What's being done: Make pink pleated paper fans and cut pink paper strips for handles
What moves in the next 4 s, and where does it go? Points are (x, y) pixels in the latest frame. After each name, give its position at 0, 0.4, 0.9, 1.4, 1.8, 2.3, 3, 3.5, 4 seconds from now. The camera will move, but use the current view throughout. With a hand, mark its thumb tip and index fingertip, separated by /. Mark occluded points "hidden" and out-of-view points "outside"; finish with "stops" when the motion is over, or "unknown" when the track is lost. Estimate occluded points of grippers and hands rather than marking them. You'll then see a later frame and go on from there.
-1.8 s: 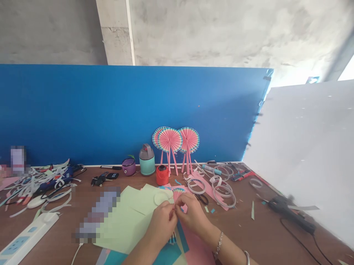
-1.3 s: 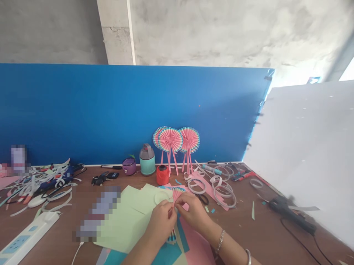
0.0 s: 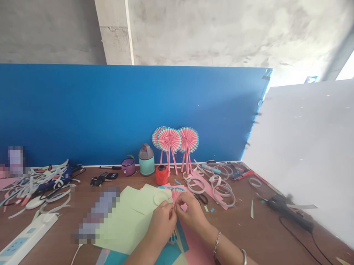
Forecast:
pink pleated paper fan with blue edge: (175, 206) (174, 206) (175, 206) (175, 206) (173, 205) (174, 205) (168, 202) (167, 198) (174, 204)
left hand: (174, 209)/(178, 216) (172, 207)/(177, 215) (173, 209)/(178, 212) (176, 211)/(181, 211) (171, 206)/(176, 213) (174, 208)/(180, 210) (171, 204)/(169, 212) (173, 196)/(175, 201) (182, 202)/(184, 204)
right hand: (183, 206)/(180, 209) (181, 205)/(177, 209) (182, 206)/(179, 212) (183, 208)/(181, 212) (183, 204)/(180, 208) (182, 205)/(180, 211) (199, 186)/(198, 189) (195, 192)/(191, 196) (180, 199)/(180, 203)

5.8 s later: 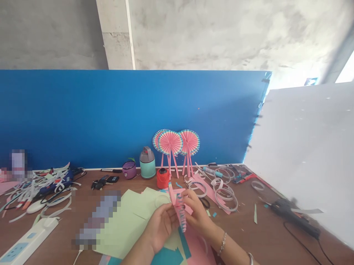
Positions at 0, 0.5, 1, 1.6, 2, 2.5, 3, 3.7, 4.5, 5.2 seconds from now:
pink pleated paper fan with blue edge: (177, 207) (176, 204) (176, 201) (176, 202) (175, 209) (172, 212) (171, 211) (170, 213) (170, 209) (170, 209)
right hand: (184, 207)/(179, 207) (181, 207)/(179, 196) unknown

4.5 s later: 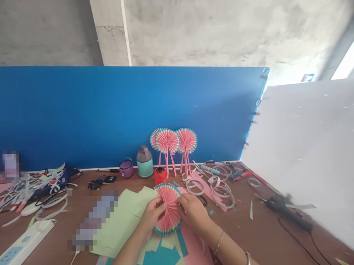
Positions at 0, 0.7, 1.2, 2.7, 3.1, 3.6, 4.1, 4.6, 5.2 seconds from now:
left hand: (173, 202)/(174, 203) (173, 202)/(175, 201) (171, 201)/(174, 201) (169, 198)/(170, 196) (169, 198)/(170, 196) (167, 197)/(169, 195) (170, 201)/(170, 198) (167, 199)/(166, 199) (169, 199)/(167, 198)
right hand: (184, 204)/(180, 206) (184, 201)/(182, 206) (186, 201)/(184, 206) (184, 199)/(186, 196) (184, 200)/(185, 203) (185, 202)/(185, 206) (185, 201)/(186, 206) (184, 205)/(183, 209) (182, 205)/(175, 201)

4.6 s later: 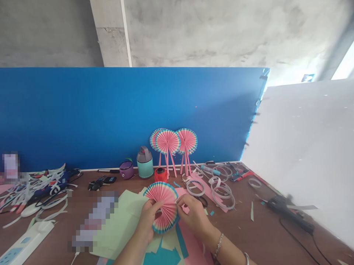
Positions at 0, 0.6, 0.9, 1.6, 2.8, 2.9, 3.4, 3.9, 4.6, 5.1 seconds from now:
right hand: (184, 206)/(183, 210) (182, 205)/(175, 202) (183, 205)/(180, 208) (183, 202)/(179, 191) (182, 203)/(181, 205) (182, 203)/(182, 205) (183, 203)/(182, 200) (183, 202)/(184, 205) (182, 205)/(179, 203) (182, 203)/(178, 199)

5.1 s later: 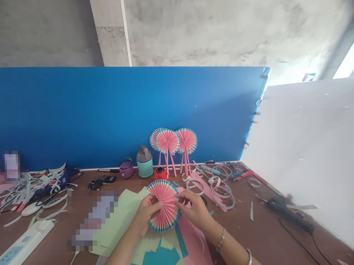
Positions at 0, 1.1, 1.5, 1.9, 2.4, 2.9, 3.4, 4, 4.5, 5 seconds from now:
right hand: (182, 202)/(178, 198) (184, 201)/(177, 200) (187, 201)/(177, 200) (183, 205)/(178, 200) (183, 203)/(178, 202) (185, 202)/(178, 201) (185, 202)/(177, 203) (183, 204)/(178, 205) (185, 199)/(181, 202) (184, 201)/(183, 206)

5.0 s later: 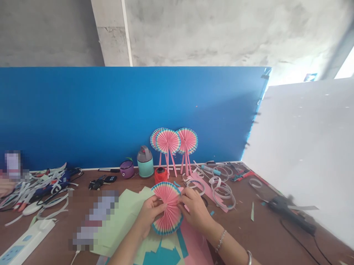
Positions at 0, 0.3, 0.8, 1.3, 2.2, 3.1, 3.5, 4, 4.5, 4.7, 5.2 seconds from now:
pink pleated paper fan with blue edge: (166, 207) (169, 210) (171, 211) (171, 210) (168, 205) (172, 206) (179, 193) (180, 194) (181, 198) (181, 199) (181, 204)
left hand: (173, 203)/(171, 198) (176, 207)/(176, 200) (178, 213)/(176, 206) (177, 213)/(176, 206) (171, 205)/(168, 198) (165, 192)/(169, 199) (167, 196)/(168, 200) (173, 202)/(171, 206) (167, 202)/(168, 189) (168, 202)/(169, 189) (166, 201)/(168, 196)
right hand: (184, 201)/(183, 206) (181, 205)/(180, 210) (180, 208)/(178, 212) (179, 207)/(177, 212) (185, 198)/(183, 201) (184, 198)/(182, 198) (194, 185)/(192, 188) (196, 184)/(193, 185) (195, 186)/(192, 187) stops

